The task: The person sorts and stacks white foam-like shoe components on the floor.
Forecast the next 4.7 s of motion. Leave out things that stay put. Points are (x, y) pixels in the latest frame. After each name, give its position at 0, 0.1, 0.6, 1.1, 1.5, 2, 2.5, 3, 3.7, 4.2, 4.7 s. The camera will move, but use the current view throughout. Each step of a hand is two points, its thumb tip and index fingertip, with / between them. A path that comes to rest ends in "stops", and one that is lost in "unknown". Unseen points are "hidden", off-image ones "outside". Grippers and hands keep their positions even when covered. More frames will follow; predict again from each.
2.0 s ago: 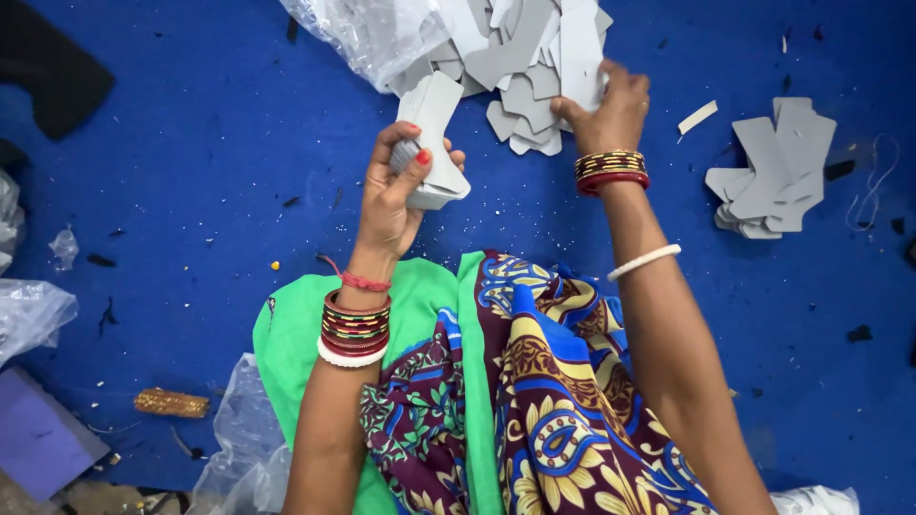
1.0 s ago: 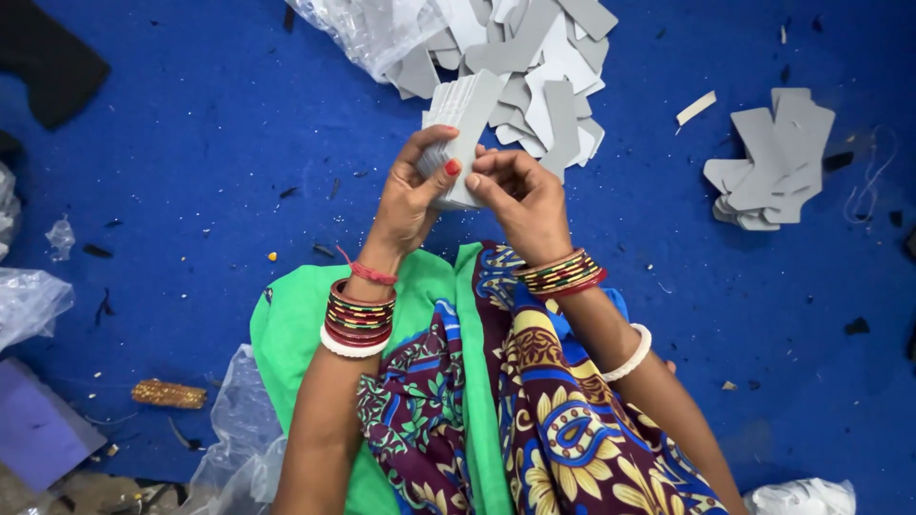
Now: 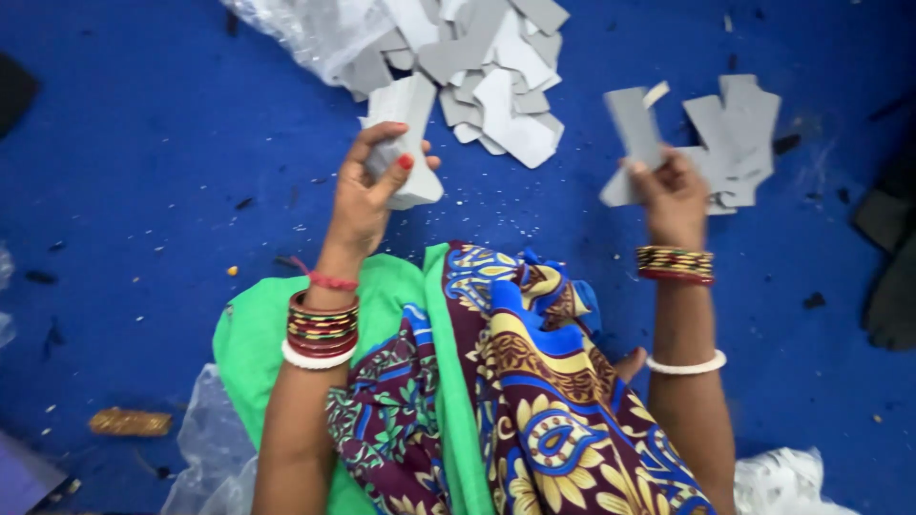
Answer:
stack of white foam pieces: (404, 140) (402, 138) (397, 144) (447, 185) (431, 171) (406, 148) (389, 137) (382, 140) (407, 149) (401, 145) (391, 144)
grey L-shaped foam piece: (635, 143) (709, 131) (718, 142) hidden hidden hidden hidden hidden hidden hidden hidden
white L-shaped foam piece: (501, 117) (501, 117) (494, 114) (439, 170) hidden hidden hidden hidden hidden hidden hidden
grey L-shaped foam piece: hidden hidden hidden hidden hidden (482, 67) (685, 152) (726, 142) hidden hidden hidden
grey L-shaped foam piece: hidden hidden hidden hidden hidden hidden (479, 146) (461, 128) (550, 148) (726, 150) (710, 147)
left hand: (410, 162)/(403, 130) (411, 160)/(404, 128) (409, 165)/(402, 134) (455, 209)/(463, 159) (432, 188)/(436, 148) (401, 155)/(404, 133) (387, 143)/(387, 120) (380, 145)/(379, 123) (399, 152)/(402, 128) (394, 147)/(396, 125) (388, 147)/(387, 122)
right hand: (635, 165)/(647, 148) (706, 158)/(728, 142) (494, 154)/(513, 118) (502, 193)/(482, 191) (476, 129)/(471, 98) (526, 115)/(521, 98) (708, 190)/(713, 176) (451, 156)/(461, 125) (568, 144)/(563, 123) (732, 198)/(722, 176) (475, 171)/(474, 125)

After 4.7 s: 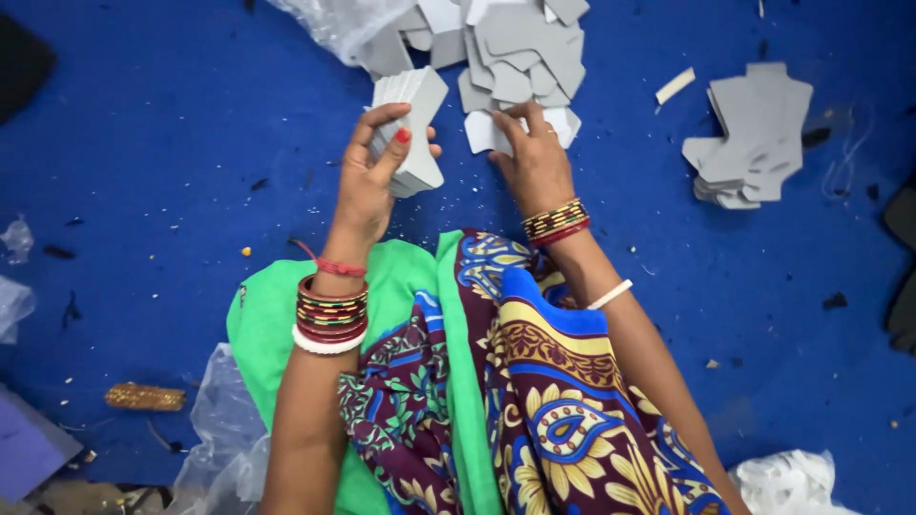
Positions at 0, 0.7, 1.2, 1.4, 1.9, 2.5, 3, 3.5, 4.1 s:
stack of white foam pieces: (409, 130) (423, 138) (433, 138) (433, 136) (401, 123) (458, 172) (403, 119) (406, 123) (413, 120)
white L-shaped foam piece: (498, 132) (505, 114) (444, 142) hidden hidden hidden hidden hidden hidden
grey L-shaped foam piece: hidden (526, 38) (526, 38) (526, 38) (534, 48) (478, 162) hidden hidden hidden
grey L-shaped foam piece: hidden hidden hidden hidden hidden hidden (510, 47) (542, 62) hidden
left hand: (407, 133)/(406, 108) (417, 135)/(421, 112) (420, 154)/(421, 125) (416, 153)/(416, 125) (383, 126)/(388, 101) (454, 187)/(467, 127) (397, 130)/(391, 95) (404, 131)/(397, 98) (415, 130)/(407, 99)
right hand: (493, 160)/(493, 113) (502, 139)/(506, 114) (468, 171)/(443, 163) (507, 181)/(472, 148) (542, 85)/(567, 52) (496, 168)/(494, 145) (520, 66)/(525, 41) (565, 136)/(559, 134) (645, 123)/(650, 108)

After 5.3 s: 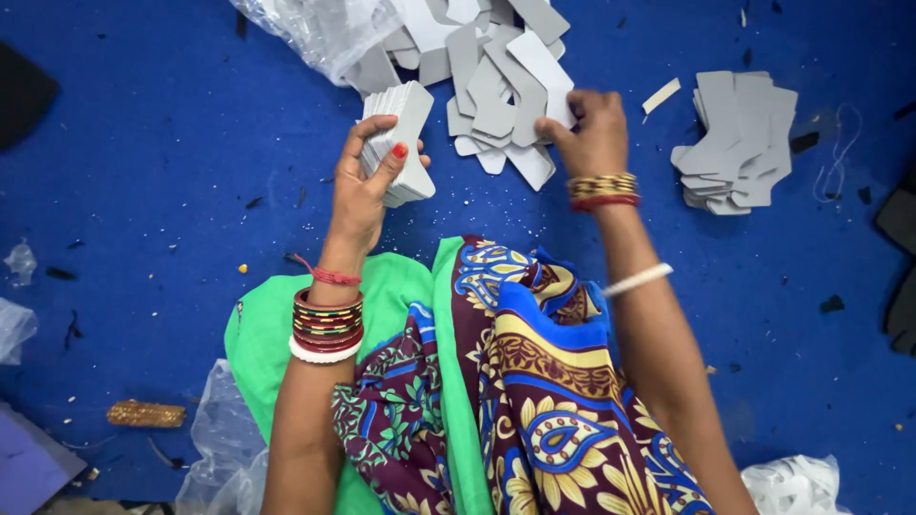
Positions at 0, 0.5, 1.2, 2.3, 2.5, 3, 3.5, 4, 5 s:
stack of white foam pieces: (399, 142) (420, 141) (395, 137) (402, 134) (397, 134) (414, 136) (396, 132) (394, 132) (372, 120)
white L-shaped foam piece: (545, 74) (500, 97) (407, 133) hidden hidden hidden hidden hidden hidden
grey L-shaped foam piece: hidden hidden hidden (531, 81) (531, 81) (531, 81) (531, 81) (563, 90) hidden
left hand: (404, 150)/(394, 122) (431, 158)/(419, 117) (400, 169)/(369, 100) (413, 157)/(382, 96) (407, 158)/(377, 98) (433, 156)/(398, 99) (392, 148)/(366, 97) (395, 142)/(384, 112) (387, 142)/(351, 94)
right hand: (540, 126)/(572, 104) (522, 135)/(520, 114) (461, 155)/(467, 141) (643, 129)/(664, 120) (487, 139)/(507, 110) (522, 144)/(503, 111) (458, 193)/(427, 151) (533, 133)/(550, 128) (505, 123)/(522, 110)

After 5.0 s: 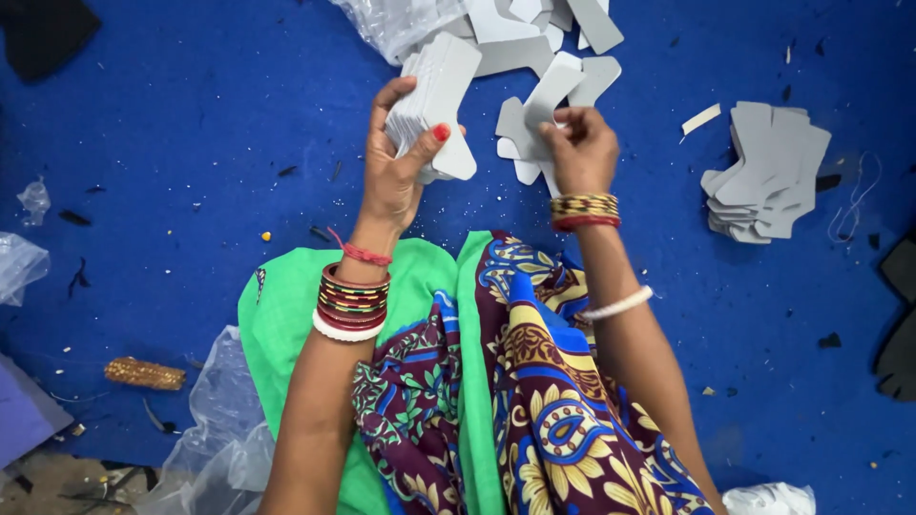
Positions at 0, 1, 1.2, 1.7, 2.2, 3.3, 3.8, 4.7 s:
grey L-shaped foam piece: (548, 97) (454, 110) hidden hidden hidden hidden hidden hidden
grey L-shaped foam piece: (593, 82) (593, 82) (590, 118) (592, 97) (784, 157) hidden hidden hidden
white L-shaped foam piece: hidden hidden hidden hidden (594, 97) (465, 114) (440, 105) hidden
grey L-shaped foam piece: hidden (566, 133) (566, 133) (566, 133) (566, 133) (566, 133) (523, 131) (774, 143)
left hand: (446, 133)/(414, 80) (449, 144)/(409, 76) (452, 147)/(414, 78) (453, 142)/(415, 77) (456, 134)/(417, 72) (462, 149)/(420, 74) (443, 131)/(398, 70) (448, 136)/(404, 75)
right hand: (548, 130)/(566, 119) (599, 114)/(612, 94) (608, 95)/(574, 71) (611, 127)/(615, 129) (690, 139)/(701, 130) (473, 149)/(485, 125) (540, 170)/(545, 137) (795, 151)/(792, 128)

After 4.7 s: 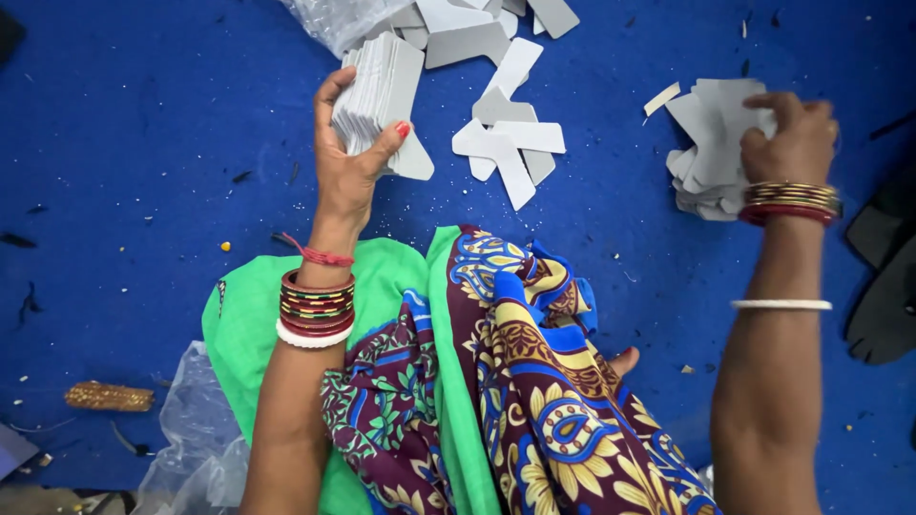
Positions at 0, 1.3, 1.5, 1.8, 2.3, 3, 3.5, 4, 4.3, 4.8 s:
stack of white foam pieces: (382, 104) (368, 99) (383, 104) (371, 104) (384, 107) (363, 135) (366, 139) (381, 114) stops
grey L-shaped foam piece: (733, 122) (712, 130) hidden hidden hidden hidden hidden hidden hidden hidden
left hand: (407, 133)/(355, 72) (397, 121)/(344, 69) (413, 131)/(360, 74) (400, 129)/(346, 79) (412, 132)/(362, 79) (392, 153)/(339, 108) (398, 156)/(344, 110) (408, 142)/(360, 90) stops
right hand: (756, 128)/(751, 105) (621, 443)/(617, 434) (621, 443)/(612, 431) (641, 436)/(624, 414) (634, 395)/(621, 387) outside (544, 315)/(552, 279) (591, 313)/(619, 289) (562, 347)/(570, 321) (529, 166)/(531, 159)

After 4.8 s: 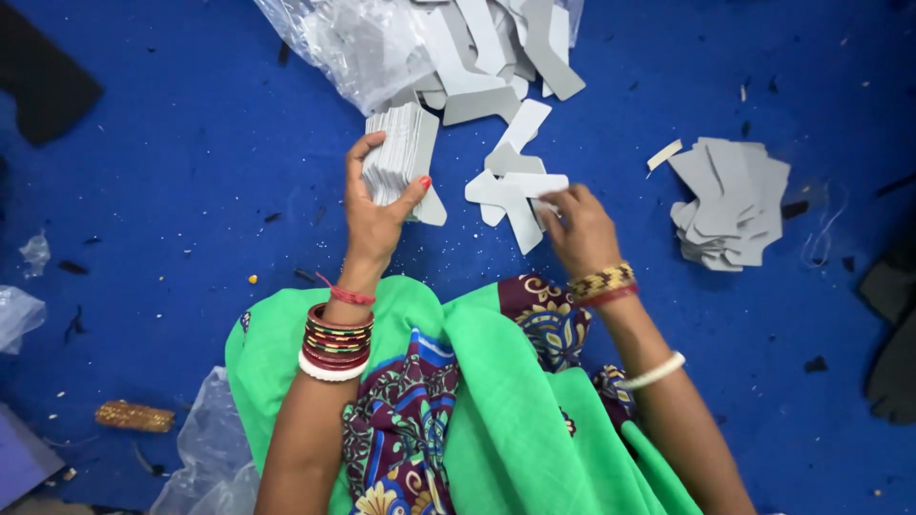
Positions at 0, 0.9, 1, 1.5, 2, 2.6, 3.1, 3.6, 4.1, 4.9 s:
stack of white foam pieces: (401, 160) (431, 179) (430, 175) (425, 171) (421, 174) (445, 213) (438, 184) (430, 187) (440, 184) (419, 176)
white L-shaped foam piece: (510, 199) (593, 207) (669, 196) (735, 176) (735, 176) (735, 176) hidden hidden hidden hidden
white L-shaped foam piece: (535, 185) (535, 185) (535, 185) (535, 185) (510, 197) (480, 196) (746, 194) (735, 198) stops
grey L-shaped foam piece: (514, 162) (514, 162) (514, 162) (514, 162) (514, 162) (514, 162) (514, 162) (522, 174) (522, 178) (523, 185)
white L-shaped foam piece: hidden hidden hidden hidden hidden hidden hidden hidden (545, 187) (432, 179)
left hand: (429, 183)/(386, 137) (437, 202)/(415, 149) (437, 194)/(415, 144) (436, 193)/(408, 145) (435, 193)/(406, 146) (451, 221)/(448, 165) (442, 198)/(424, 153) (437, 200)/(417, 155) (443, 196)/(426, 150) (425, 195)/(403, 142)
right hand: (541, 212)/(544, 204) (610, 236)/(615, 229) (690, 221)/(693, 222) (666, 205)/(663, 192) (531, 213)/(539, 199) (515, 204)/(490, 188) (762, 203)/(779, 179) (526, 192)/(541, 166) (558, 186)/(542, 161) (528, 198)/(539, 176)

